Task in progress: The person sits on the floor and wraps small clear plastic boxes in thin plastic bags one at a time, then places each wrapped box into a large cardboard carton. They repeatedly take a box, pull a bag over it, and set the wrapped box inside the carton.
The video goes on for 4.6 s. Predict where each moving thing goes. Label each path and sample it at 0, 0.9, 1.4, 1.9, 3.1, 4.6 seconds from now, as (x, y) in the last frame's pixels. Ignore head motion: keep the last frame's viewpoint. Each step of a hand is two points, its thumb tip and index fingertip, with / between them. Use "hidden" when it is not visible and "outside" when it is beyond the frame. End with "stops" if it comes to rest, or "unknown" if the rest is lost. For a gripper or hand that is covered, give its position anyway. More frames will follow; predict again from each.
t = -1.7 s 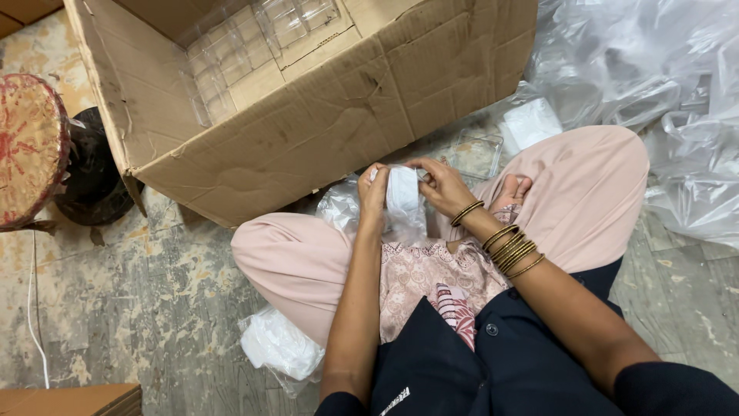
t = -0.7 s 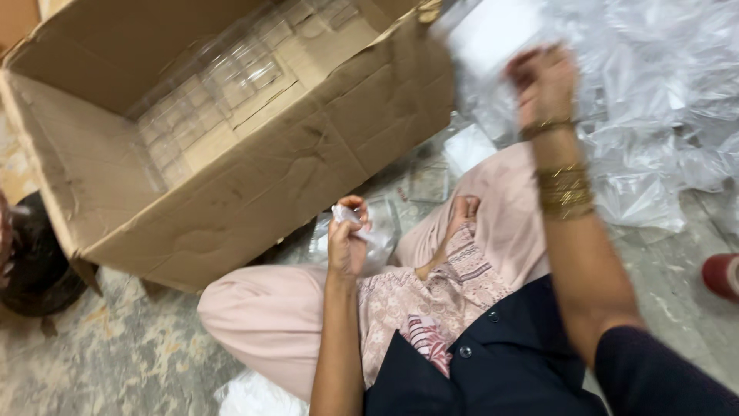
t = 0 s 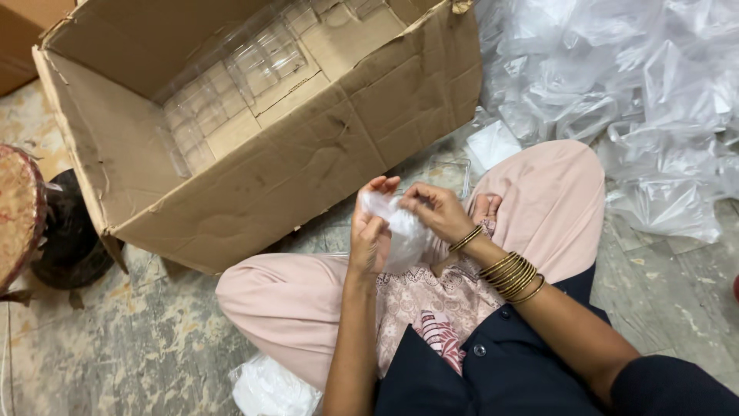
bunch of thin plastic bags: (398, 231) (395, 231) (404, 250) (346, 240) (377, 232) (376, 225)
clear box in plastic bag: hidden hidden (391, 210) (395, 218) (393, 227) (397, 212)
left hand: (389, 221)/(383, 185) (393, 206)/(392, 205) (402, 226)/(403, 229) (386, 206)/(370, 185) (380, 193)/(387, 190) (406, 194)/(411, 194)
right hand: (403, 207)/(403, 205) (406, 204)/(406, 205) (432, 179)/(426, 181) (407, 223)/(410, 199) (404, 202)/(393, 179) (426, 170)/(425, 173)

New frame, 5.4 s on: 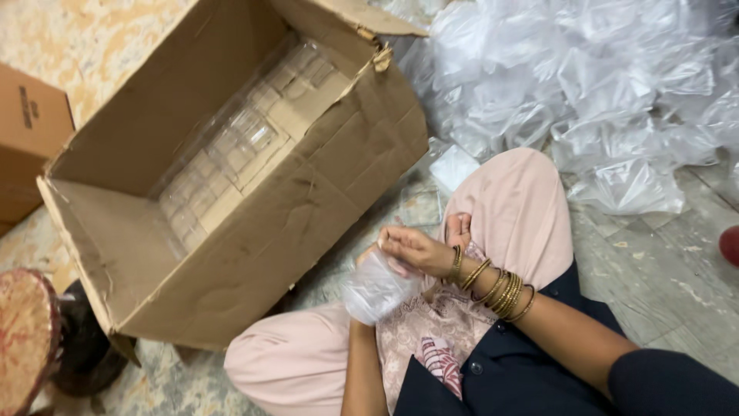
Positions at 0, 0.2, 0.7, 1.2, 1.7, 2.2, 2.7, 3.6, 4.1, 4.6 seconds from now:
large cardboard carton: (237, 173) (237, 173) (237, 173) (237, 173) (237, 173) (237, 173) (237, 173) (237, 173) (242, 124) (265, 133)
bunch of thin plastic bags: (369, 289) (373, 276) (321, 277) (315, 294) (330, 287) (336, 284) (347, 282) (347, 279) (233, 246) (249, 218)
clear box in plastic bag: (381, 284) (424, 232) (515, 7) hidden hidden hidden hidden hidden hidden hidden
shallow clear plastic box half: (420, 210) (420, 210) (420, 210) (420, 210) (420, 210) (420, 210) (420, 210) (420, 210) (417, 208) (412, 195)
pile of bagged boxes: (577, 81) (577, 81) (577, 81) (577, 81) (592, 50) (605, 35) (597, 34) (620, 32) stops
left hand: (386, 254)/(390, 259) (351, 237)/(362, 245) (295, 235)/(306, 249) (288, 256)/(298, 268) (304, 253)/(314, 263) (289, 256)/(318, 261) (313, 247)/(330, 255) (321, 242)/(331, 245) (286, 179)/(228, 178) (297, 141)/(234, 139)
right hand: (390, 241)/(387, 249) (438, 153)/(427, 167) outside (634, 197)/(698, 140) (541, 86)/(560, 67) (493, 120)/(481, 110) (468, 93)/(453, 71) (454, 130)/(450, 116) (431, 227)/(410, 189) (449, 146)/(449, 105)

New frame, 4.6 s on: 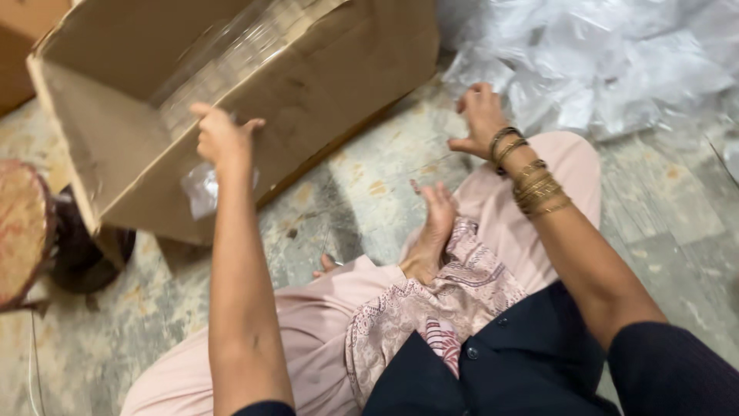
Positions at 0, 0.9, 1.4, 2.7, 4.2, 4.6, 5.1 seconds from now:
large cardboard carton: (237, 92) (248, 114) (228, 80) (270, 84) stops
bunch of thin plastic bags: (204, 188) (205, 185) (197, 202) (359, 199) (363, 187) stops
shallow clear plastic box half: (392, 184) (376, 156) (362, 153) (372, 125) (359, 125) (362, 129) (363, 129)
shallow clear plastic box half: hidden (311, 232) hidden (333, 133) (333, 106) (340, 110) (341, 112)
left hand: (270, 110)/(195, 98) (268, 101)/(196, 90) (263, 115)/(191, 105) (330, 154)/(358, 143) (344, 136)/(360, 127) stops
right hand: (440, 143)/(450, 97) (337, 245)/(316, 243) (375, 172)/(352, 132) (397, 132)/(396, 137) (365, 166)/(358, 121) stops

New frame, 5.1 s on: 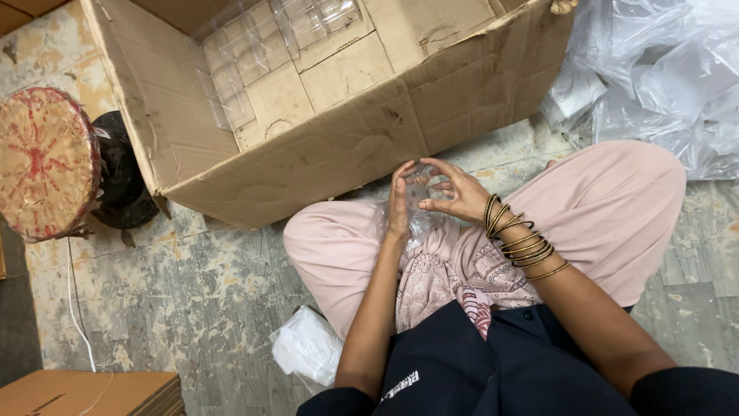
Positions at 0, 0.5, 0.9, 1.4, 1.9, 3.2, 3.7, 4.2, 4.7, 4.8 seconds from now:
left hand: (398, 169)/(413, 149) (395, 168)/(415, 151) (400, 167)/(416, 150) (401, 168)/(418, 150) (431, 184)/(420, 157) (414, 169)/(422, 149) stops
right hand: (411, 207)/(412, 150) (413, 207)/(414, 151) (414, 206)/(416, 151) (412, 211)/(414, 151) (412, 214)/(427, 137) (419, 204)/(425, 148) (418, 197)/(425, 145) (418, 198)/(422, 149) (418, 204)/(426, 154) (417, 205)/(427, 155)

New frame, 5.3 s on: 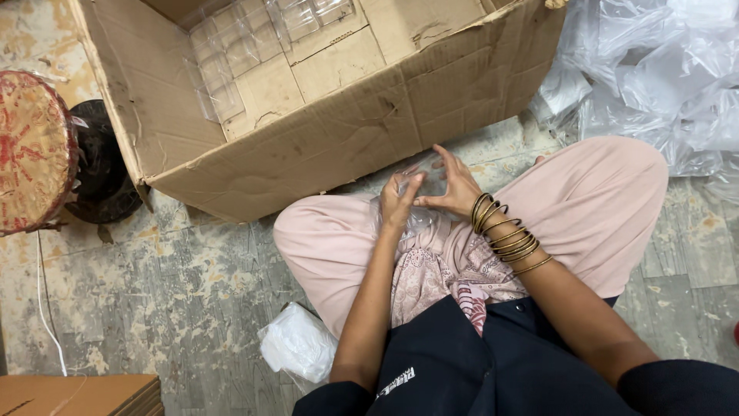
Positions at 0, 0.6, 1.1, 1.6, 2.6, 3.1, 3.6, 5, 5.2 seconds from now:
bunch of thin plastic bags: (402, 223) (217, 150) (177, 140) (195, 143) (207, 119) (205, 101) (181, 104) (388, 180) (389, 186)
shallow clear plastic box half: (427, 185) (450, 162) (447, 162) (447, 162) (447, 162) (447, 162) (447, 162) hidden hidden
stack of clear plastic boxes: hidden (229, 84) (229, 84) (229, 84) (243, 79) (239, 69) (245, 42) (464, 157) (466, 159)
stack of clear plastic boxes: hidden hidden outside outside outside outside outside (495, 121) (525, 105)
left hand: (423, 167)/(419, 161) (252, 76)/(261, 83) (227, 114)/(230, 117) (251, 116)/(253, 114) (264, 70)/(222, 69) (257, 57)/(218, 49) (283, 90)/(205, 50) (475, 185)/(448, 117) (467, 189)/(439, 127)
right hand: (407, 196)/(425, 140) (444, 160)/(465, 149) (305, 10)/outside (324, 21)/outside unknown

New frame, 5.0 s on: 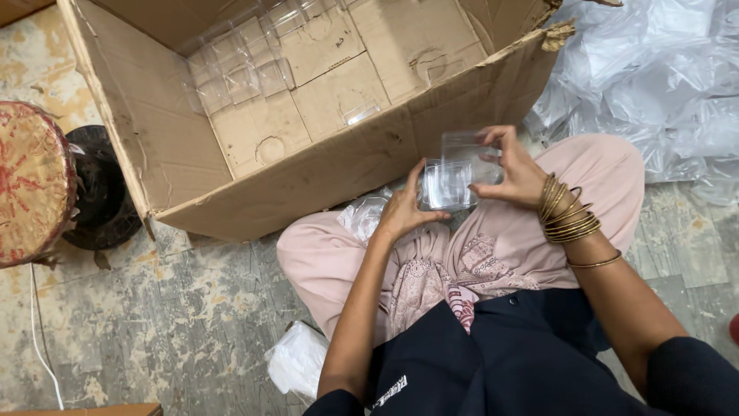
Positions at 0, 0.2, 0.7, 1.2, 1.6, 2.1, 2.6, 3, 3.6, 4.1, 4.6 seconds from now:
bunch of thin plastic bags: (367, 215) (370, 220) (369, 206) (377, 221) (402, 231) (385, 235) (381, 238) (380, 234) (378, 231) (529, 355) (503, 319)
stack of clear plastic boxes: (446, 185) (448, 186) (449, 184) (445, 182) (425, 199) (424, 194) (426, 196) (428, 195) (444, 189) (450, 184) (450, 184)
stack of clear plastic boxes: (471, 158) (501, 142) (503, 153) (508, 162) (508, 162) (508, 162) (508, 162) (508, 162) (508, 162) (506, 148) (479, 167)
left hand: (457, 216)/(426, 148) (449, 220)/(418, 157) (455, 215)/(430, 146) (421, 196)/(412, 181) (412, 202)/(406, 165) (409, 204)/(404, 166) (412, 204)/(407, 168) (413, 200)/(410, 166) (409, 184)/(415, 190) outside outside/(478, 411)
right hand: (472, 189)/(486, 142) (496, 173)/(520, 128) (495, 186)/(495, 140) (452, 207)/(462, 177) (441, 231)/(451, 204) (430, 222)/(443, 172) (430, 224)/(434, 164) (433, 225)/(435, 166) (455, 212)/(451, 172) (482, 185)/(497, 131) (485, 199)/(504, 132)

